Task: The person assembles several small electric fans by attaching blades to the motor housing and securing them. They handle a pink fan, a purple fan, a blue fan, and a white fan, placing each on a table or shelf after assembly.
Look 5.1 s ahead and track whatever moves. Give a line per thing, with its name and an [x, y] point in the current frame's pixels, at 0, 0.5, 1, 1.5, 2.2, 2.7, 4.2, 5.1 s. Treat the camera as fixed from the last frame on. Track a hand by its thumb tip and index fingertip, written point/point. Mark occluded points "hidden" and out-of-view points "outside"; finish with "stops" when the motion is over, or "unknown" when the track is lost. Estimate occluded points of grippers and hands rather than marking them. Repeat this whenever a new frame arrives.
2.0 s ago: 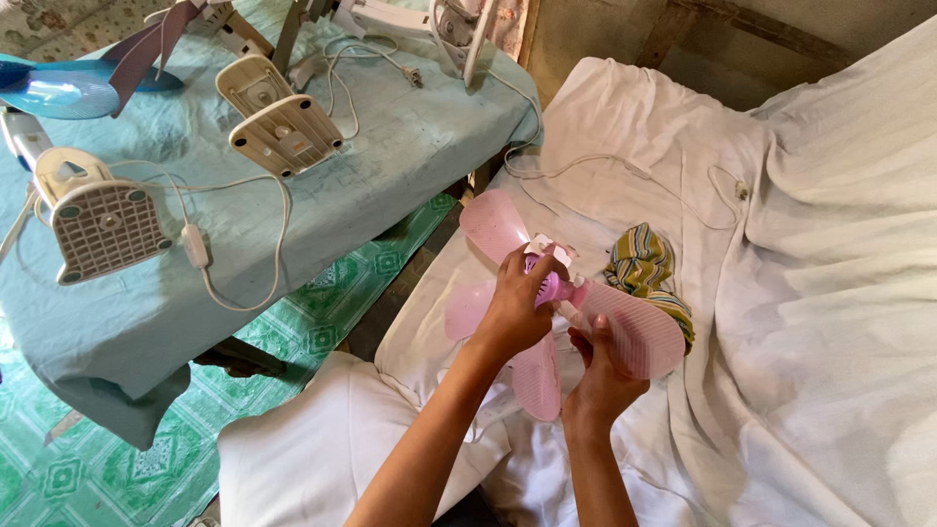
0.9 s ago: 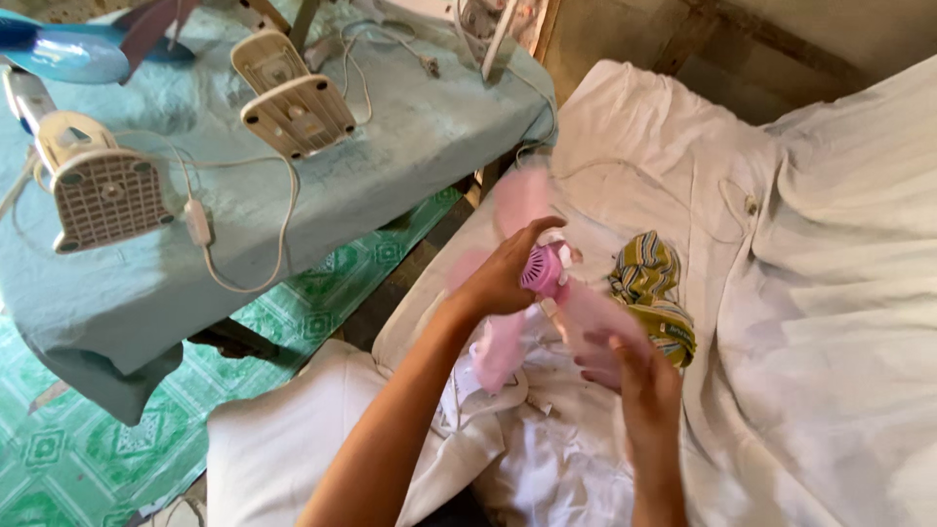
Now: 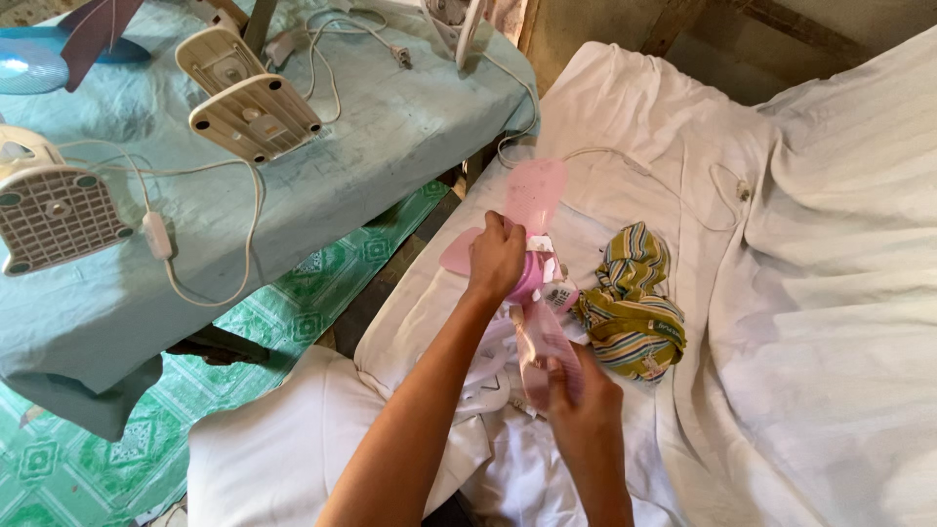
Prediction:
pink four-blade clip fan: [533, 287] [538, 294] [537, 303] [539, 305] [538, 298] [539, 303] [548, 297] [529, 298]
left hand: [518, 225]/[505, 225] [528, 241]/[511, 234] [537, 247]/[523, 242] [542, 256]/[537, 262] [538, 236]/[526, 234] [541, 249]/[531, 244] [523, 307]/[501, 296] [513, 364]/[492, 355]
right hand: [550, 357]/[550, 344] [543, 365]/[541, 356] [546, 364]/[541, 360] [543, 364]/[541, 343] [536, 368]/[541, 340] [532, 380]/[541, 350] [677, 279]/[685, 266] [592, 344]/[571, 332]

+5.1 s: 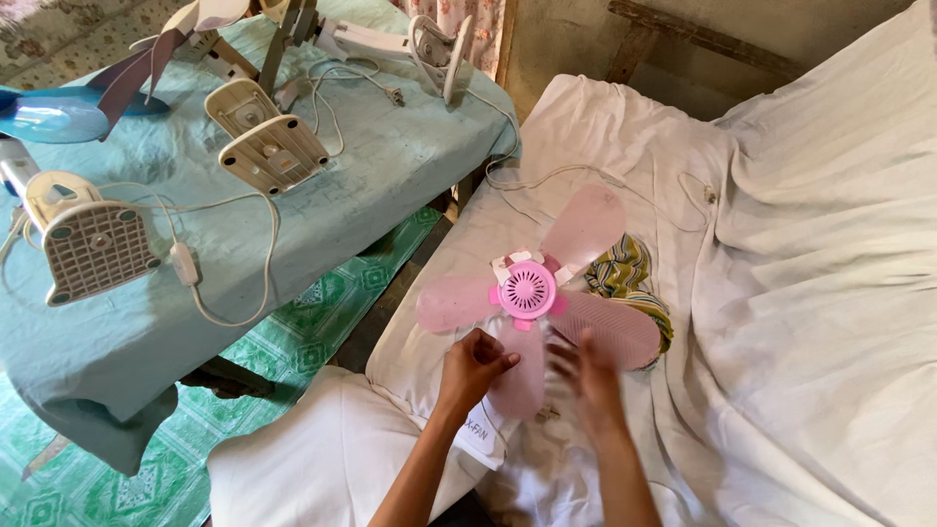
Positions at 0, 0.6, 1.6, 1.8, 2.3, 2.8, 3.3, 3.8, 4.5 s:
pink four-blade clip fan: [527, 299] [563, 262] [633, 215] stops
white cloth: [315, 454] [315, 454] [315, 454] [315, 454] [315, 454] [315, 454] hidden hidden [486, 297]
left hand: [517, 358]/[498, 352] [496, 370]/[487, 344] [504, 417]/[508, 413] [510, 380]/[506, 385] [605, 290]/[608, 264] [503, 280]/[523, 266] [355, 244]/[368, 222] [356, 231]/[374, 206] [456, 270]/[532, 234]
right hand: [587, 332]/[567, 327] [565, 301]/[560, 276] [609, 294]/[609, 284] [563, 359]/[553, 337] [559, 323]/[554, 301] [606, 287]/[600, 283] [427, 226]/[458, 185] [399, 226]/[410, 195] [498, 223]/[513, 205]

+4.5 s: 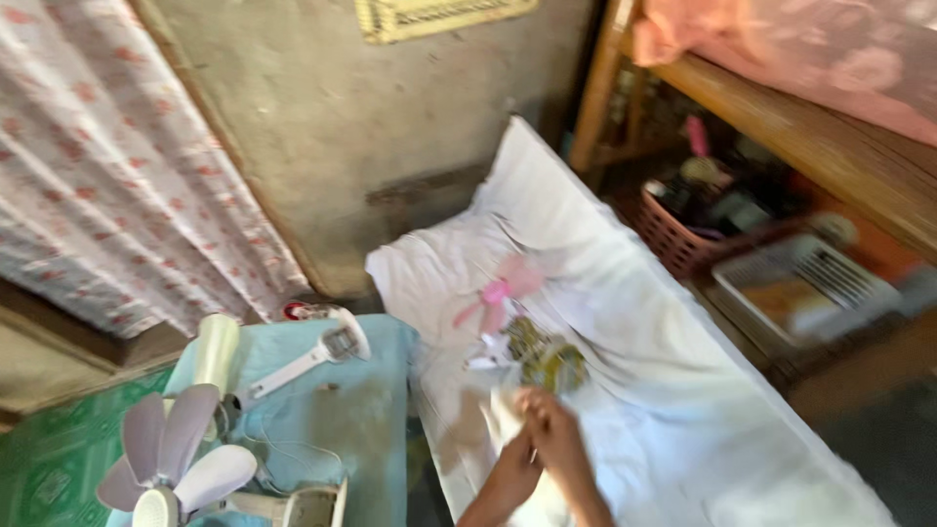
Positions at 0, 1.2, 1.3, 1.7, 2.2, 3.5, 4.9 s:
purple eight-blade clip fan: [173, 490] [173, 490] [173, 490] [173, 490] [185, 507] outside outside
white cloth: [512, 439] [581, 440] stops
left hand: [540, 460]/[550, 411] outside outside outside outside outside outside
right hand: [533, 422]/[525, 405] outside outside outside [240, 519]/[264, 470] outside/[98, 508] outside

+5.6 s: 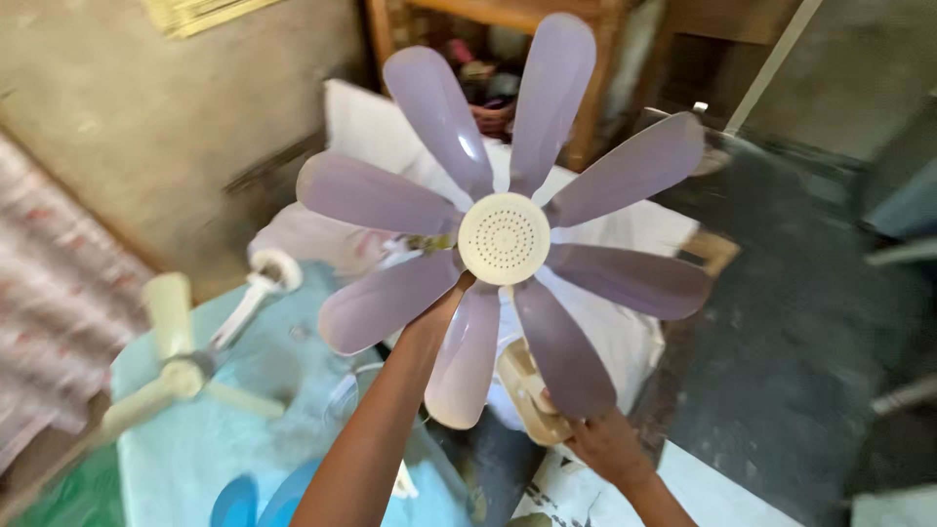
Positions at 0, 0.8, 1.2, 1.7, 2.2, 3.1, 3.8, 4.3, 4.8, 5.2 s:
purple eight-blade clip fan: [505, 246] [826, 132] [803, 87] [774, 78] [757, 66] [759, 68] [692, 96] [684, 122] [683, 137] [690, 155]
left hand: [496, 247]/[485, 217] [737, 143]/[722, 124] [726, 99]/[710, 86] [702, 93]/[686, 86] [684, 85]/[671, 79] [677, 108]/[668, 102] [619, 120]/[609, 113] [617, 139]/[607, 133] [641, 178]/[634, 173] [613, 161]/[607, 156]
right hand: [558, 439]/[549, 396] [711, 318]/[724, 279] [713, 278]/[713, 227] [700, 242]/[693, 203] [684, 198]/[682, 183] [706, 199]/[694, 177] [698, 205]/[692, 208] [655, 178]/[640, 188] [672, 178]/[659, 185] [649, 174]/[639, 177]

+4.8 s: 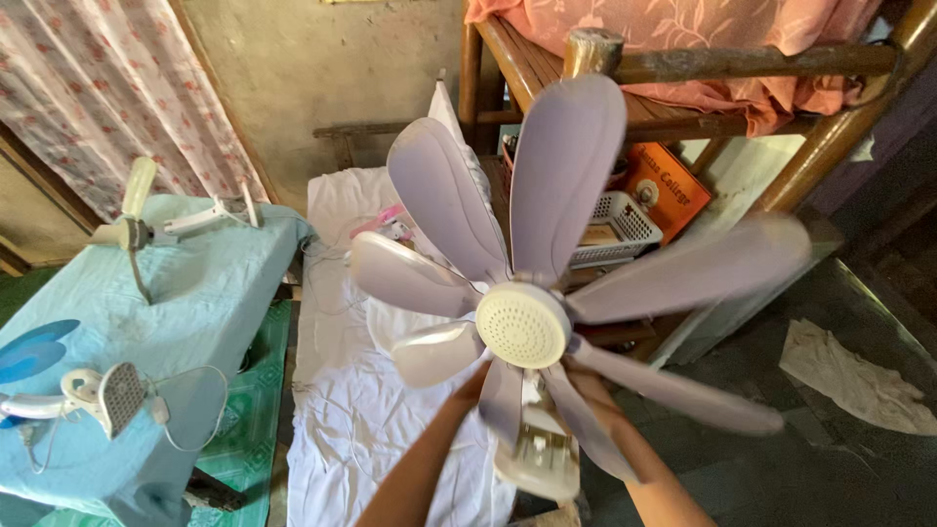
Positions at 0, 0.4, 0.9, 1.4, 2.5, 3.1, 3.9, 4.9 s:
purple eight-blade clip fan: [523, 329] [538, 361] [571, 318] [569, 315] [590, 303] [609, 305] [645, 311] [649, 313]
left hand: [511, 345]/[519, 334] [496, 303]/[502, 293] [508, 343]/[512, 333] [512, 372]/[504, 357] [546, 377]/[495, 368] [565, 378]/[520, 362] [586, 379]/[526, 347] [584, 382]/[525, 351]
right hand: [558, 376]/[547, 372] [563, 352]/[557, 347] [584, 350]/[582, 348] [590, 337]/[584, 342] [585, 340]/[583, 343] [600, 348]/[596, 353] [630, 353]/[640, 339] [637, 350]/[646, 340]

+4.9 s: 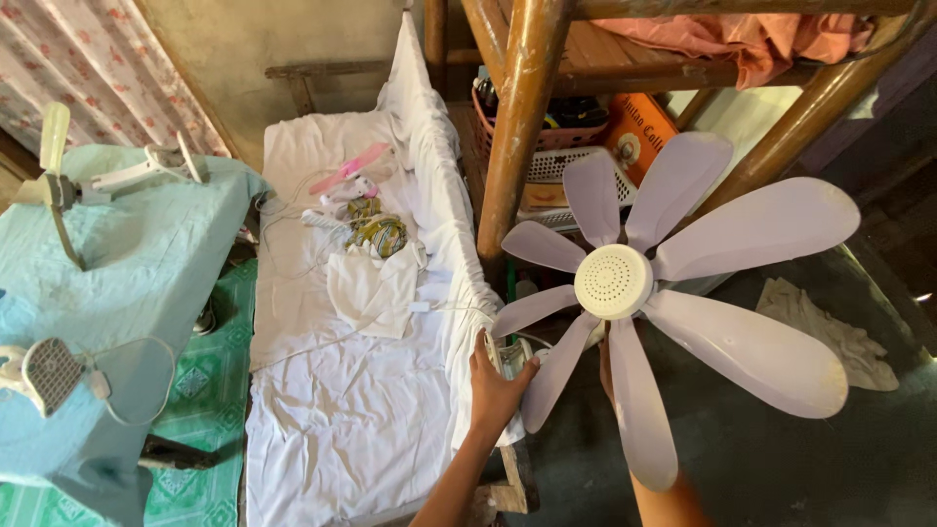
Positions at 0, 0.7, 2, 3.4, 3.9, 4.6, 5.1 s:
purple eight-blade clip fan: [612, 285] [607, 284] [391, 297] [341, 269] [295, 247] [294, 240] [339, 245]
left hand: [536, 361]/[478, 327] [539, 358]/[487, 336] [389, 402]/[314, 412] [279, 392]/[269, 359] [302, 399]/[290, 373] [306, 400]/[291, 382] [289, 403]/[300, 386]
right hand: [599, 322]/[609, 311] [586, 323]/[594, 312] [410, 302]/[415, 286] [344, 289]/[353, 272] [330, 264]/[341, 248] [324, 268]/[343, 249] [367, 282]/[372, 282]

